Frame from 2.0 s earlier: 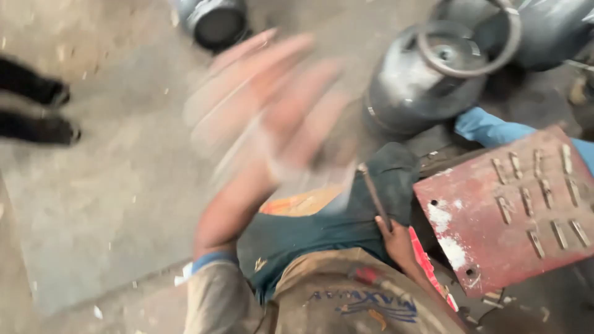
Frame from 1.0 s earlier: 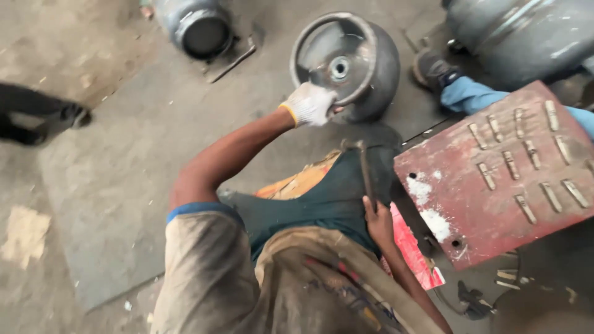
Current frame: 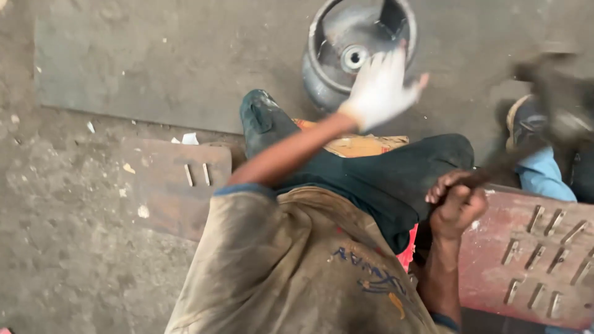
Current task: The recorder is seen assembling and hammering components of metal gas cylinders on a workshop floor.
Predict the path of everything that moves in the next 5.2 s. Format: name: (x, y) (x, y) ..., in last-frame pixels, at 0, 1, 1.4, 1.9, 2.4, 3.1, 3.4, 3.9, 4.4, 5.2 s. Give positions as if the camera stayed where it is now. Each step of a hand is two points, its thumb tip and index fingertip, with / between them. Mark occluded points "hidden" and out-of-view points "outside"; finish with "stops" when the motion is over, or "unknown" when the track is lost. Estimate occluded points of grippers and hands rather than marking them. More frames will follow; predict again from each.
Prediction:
metal hammer: (524, 144) (415, 121) (417, 112) (417, 108) (416, 104) (423, 100) (418, 109) (448, 64) (437, 109) (428, 177)
small steel punch: (206, 174) (290, 113) (377, 47) (364, 49) (234, 132) (213, 166) (205, 180) stops
small steel punch: (188, 175) (188, 175) (188, 175) (188, 175) (188, 175) (184, 144) (363, 61) (378, 46) (364, 54) (156, 115)
left hand: (420, 80)/(400, 51) (297, 131)/(294, 114) (377, 58)/(384, 47) (372, 60)/(373, 51) (256, 141)/(253, 130) (211, 148)/(200, 135) (366, 78)/(362, 56) (378, 55)/(383, 43) (374, 52)/(369, 39) (187, 133)/(166, 125)
right hand: (462, 190)/(447, 185) (406, 156)/(404, 170) (412, 148)/(409, 163) (410, 126)/(415, 137) (403, 146)/(402, 159) (410, 147)/(408, 159) (408, 152)/(404, 167) (438, 123)/(435, 149) (409, 152)/(418, 149) (414, 205)/(408, 218)

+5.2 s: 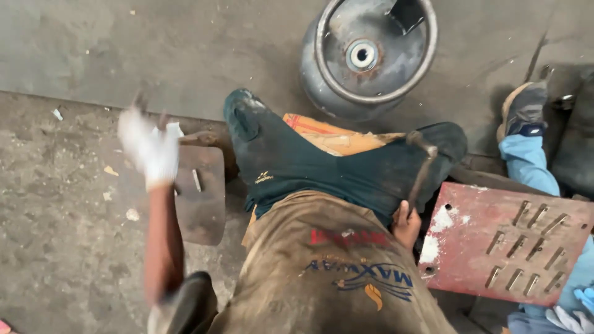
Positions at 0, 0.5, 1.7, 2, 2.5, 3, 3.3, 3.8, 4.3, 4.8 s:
metal hammer: (420, 174) (423, 178) (424, 180) (427, 174) (419, 171) (490, 135) (440, 95) (379, 95) (395, 93) (540, 144)
grey gas cylinder with ring handle: (362, 58) hidden (193, 8) (193, 8) (193, 8) hidden hidden hidden hidden hidden
grey gas cylinder with rust spot: hidden hidden outside outside (331, 46) (342, 37) (339, 54) stops
small steel punch: (197, 180) (197, 180) (197, 180) (197, 180) (197, 180) (197, 180) (197, 180) (180, 144) (357, 19) (336, 31)
small steel punch: (141, 100) hidden (169, 177) stops
right hand: (406, 202)/(399, 214) (405, 201)/(398, 212) (409, 199)/(400, 214) (410, 197)/(400, 211) (407, 192)/(398, 205) (452, 174)/(433, 179) (401, 137)/(396, 136) (372, 130)/(371, 140) (386, 132)/(381, 143) (418, 114)/(416, 125)

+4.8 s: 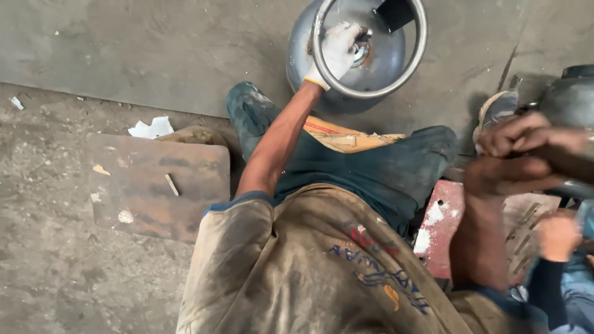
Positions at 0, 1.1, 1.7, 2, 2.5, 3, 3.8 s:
metal hammer: (571, 165) (433, 114) (418, 106) (481, 82) (414, 84) (533, 185) (434, 117)
small steel punch: (363, 35) (207, 179) stops
small steel punch: (172, 184) (147, 172) (392, 45) (377, 52) (372, 51) (257, 129) (201, 182)
left hand: (359, 46)/(363, 36) (168, 164)/(154, 157) (374, 52)/(375, 33) (362, 55)/(370, 44) (368, 46)/(370, 25) (264, 127)/(259, 116) (192, 150)/(176, 136)
right hand: (445, 127)/(438, 137) (421, 143)/(412, 155) (410, 145)/(404, 159) (462, 141)/(450, 159) (408, 131)/(408, 141) (500, 192)/(477, 182) (420, 159)/(406, 162)

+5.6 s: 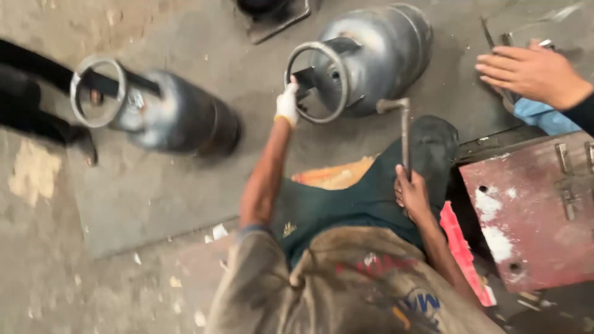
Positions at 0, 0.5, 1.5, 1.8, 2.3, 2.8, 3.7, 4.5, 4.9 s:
metal hammer: (406, 135) (422, 135) (414, 72) (386, 97) (375, 104) (371, 96) (377, 82) (398, 81) (407, 80)
grey gas cylinder with ring handle: (371, 60) (337, 69) (333, 71) (308, 88) stops
small steel punch: (214, 245) (214, 245) (214, 245) (214, 245) (204, 227) (302, 82) (302, 76) (195, 244) (217, 244)
small steel punch: (206, 248) (206, 248) (206, 248) (206, 248) (206, 248) (206, 248) (206, 248) (206, 248) (210, 228)
left hand: (296, 57)/(309, 66) (301, 87)/(302, 87) (295, 62)/(297, 64) (257, 138)/(248, 132) (223, 227)/(211, 224) (318, 85)/(309, 71) (311, 66)/(306, 58) (224, 236)/(211, 232) (231, 220)/(224, 215)
right hand: (404, 160)/(405, 175) (413, 164)/(413, 180) (409, 105)/(406, 116) (379, 105)/(386, 115) (373, 123)/(381, 133) (378, 129)/(385, 143) (375, 118)/(384, 126) (385, 111)/(386, 122) (422, 118)/(418, 131)

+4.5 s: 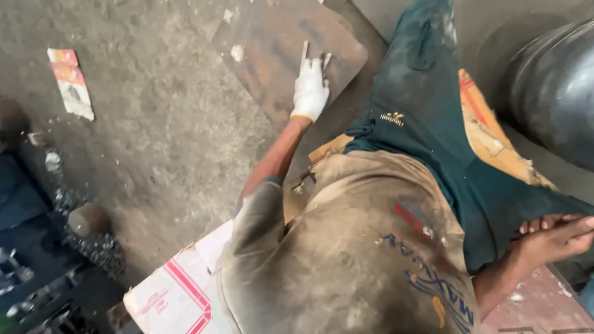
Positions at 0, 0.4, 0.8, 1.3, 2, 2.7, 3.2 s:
metal hammer: outside outside outside (556, 245) (509, 271) (508, 265) (516, 269)
grey gas cylinder with ring handle: (555, 88) (555, 88) (555, 88) (555, 88) (555, 88) (555, 88) (579, 133)
small steel punch: (326, 62) (338, 91) (349, 118) stops
small steel punch: (304, 52) (331, 69) outside outside (459, 124) (340, 111) hidden
left hand: (325, 81)/(323, 62) (345, 78)/(346, 66) outside outside (441, 137)/(453, 112) (534, 20)/(546, 13) outside
right hand: (588, 228)/(558, 226) (558, 251)/(535, 249) (554, 243)/(529, 246) outside (471, 277)/(456, 279) (472, 270)/(452, 274) (474, 266)/(458, 274)

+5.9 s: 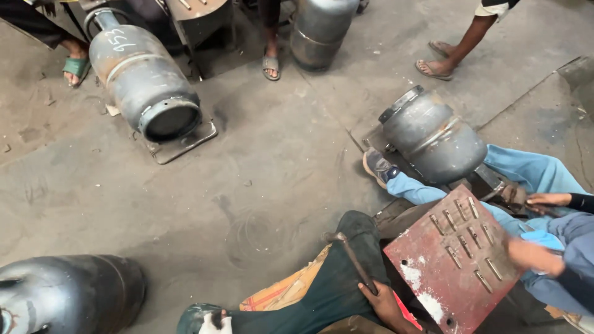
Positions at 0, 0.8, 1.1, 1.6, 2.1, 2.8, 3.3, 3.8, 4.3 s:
metal hammer: (355, 263) (360, 256) (356, 251) (352, 247) (353, 249) (352, 252) stops
left hand: (226, 314)/(220, 309) (224, 297)/(213, 298) (220, 303)/(214, 304) (219, 303)/(211, 304) (221, 301)/(214, 299) (220, 300)/(217, 297) (220, 304)/(216, 301) (226, 302)/(219, 301) (230, 298)/(219, 300)
right hand: (359, 286)/(367, 296) (362, 284)/(365, 288) (359, 278)/(365, 290) (355, 274)/(362, 287) (354, 275)/(361, 288) (354, 279)/(358, 292) (354, 279)/(361, 294) (355, 280)/(358, 288) (352, 276)/(358, 286)

